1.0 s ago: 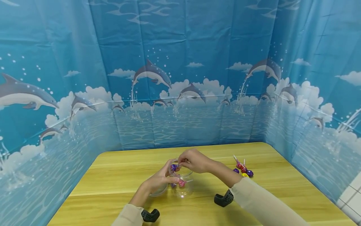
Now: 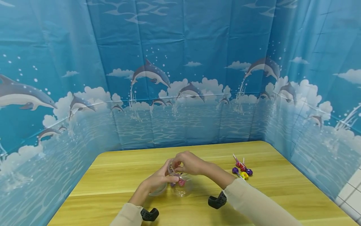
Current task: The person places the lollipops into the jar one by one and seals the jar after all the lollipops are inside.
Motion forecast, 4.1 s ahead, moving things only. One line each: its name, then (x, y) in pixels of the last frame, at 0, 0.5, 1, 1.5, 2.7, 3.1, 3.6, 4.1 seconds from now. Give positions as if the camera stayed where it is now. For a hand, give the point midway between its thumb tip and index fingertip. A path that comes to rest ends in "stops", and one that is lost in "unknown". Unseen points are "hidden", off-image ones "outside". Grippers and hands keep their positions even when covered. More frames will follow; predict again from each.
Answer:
purple lollipop: (249, 172) (249, 172) (249, 172) (249, 172) (249, 172) (249, 172) (249, 170) (245, 165)
right hand: (179, 170) (182, 165) (194, 162) (208, 158) (243, 159) (244, 164) (251, 163) (251, 158)

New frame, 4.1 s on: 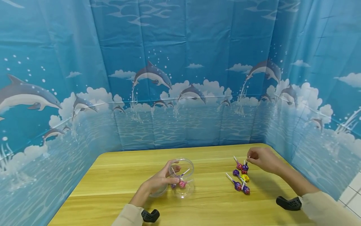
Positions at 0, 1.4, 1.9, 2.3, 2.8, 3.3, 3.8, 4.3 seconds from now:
purple lollipop: (245, 167) (205, 158) (193, 158) (184, 162) (177, 175) (175, 177) stops
right hand: (252, 160) (219, 152) (208, 152) (197, 155) (186, 167) (181, 174) (180, 174) (183, 172)

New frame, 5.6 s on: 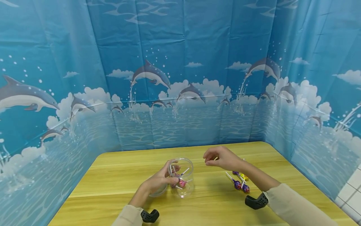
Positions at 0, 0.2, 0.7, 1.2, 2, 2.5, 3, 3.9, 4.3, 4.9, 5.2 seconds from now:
purple lollipop: (237, 185) (237, 185) (237, 185) (237, 185) (237, 185) (237, 184) (232, 177) (219, 166) (213, 163) (206, 157) (200, 155)
right hand: (210, 161) (216, 161) (229, 162) (235, 168) (229, 173) (228, 176) (235, 168) (231, 158) (227, 155) (221, 149) (215, 148)

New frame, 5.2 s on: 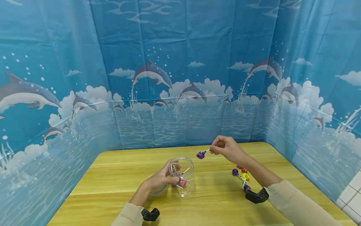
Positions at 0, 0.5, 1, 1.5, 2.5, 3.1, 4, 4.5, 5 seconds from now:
purple lollipop: (201, 154) (189, 161) (184, 174) (182, 182) (188, 188) stops
right hand: (216, 148) (204, 152) (193, 163) (186, 173) (193, 164) (207, 162) (237, 161) (249, 174) (251, 182)

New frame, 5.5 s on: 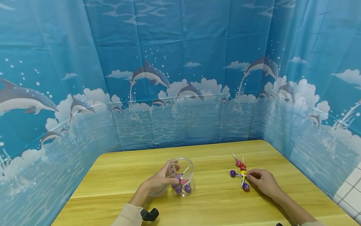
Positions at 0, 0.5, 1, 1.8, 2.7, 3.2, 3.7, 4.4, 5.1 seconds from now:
purple lollipop: (234, 173) (233, 170) (222, 163) (197, 160) (177, 167) (177, 178) stops
right hand: (251, 176) (252, 168) (239, 160) (215, 156) (191, 158) (179, 170) (177, 170) (188, 160) (209, 156)

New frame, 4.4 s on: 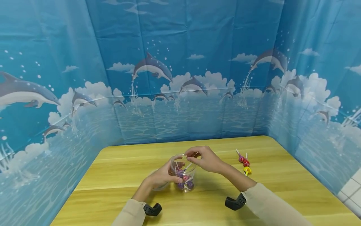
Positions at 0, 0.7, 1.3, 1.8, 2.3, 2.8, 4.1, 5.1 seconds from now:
yellow lollipop: (247, 170) (247, 170) (247, 170) (247, 170) (247, 170) (246, 175) (230, 159) (206, 153)
right hand: (191, 157) (213, 152) (232, 154) (247, 156) (245, 177) (247, 182) (245, 155) (222, 148)

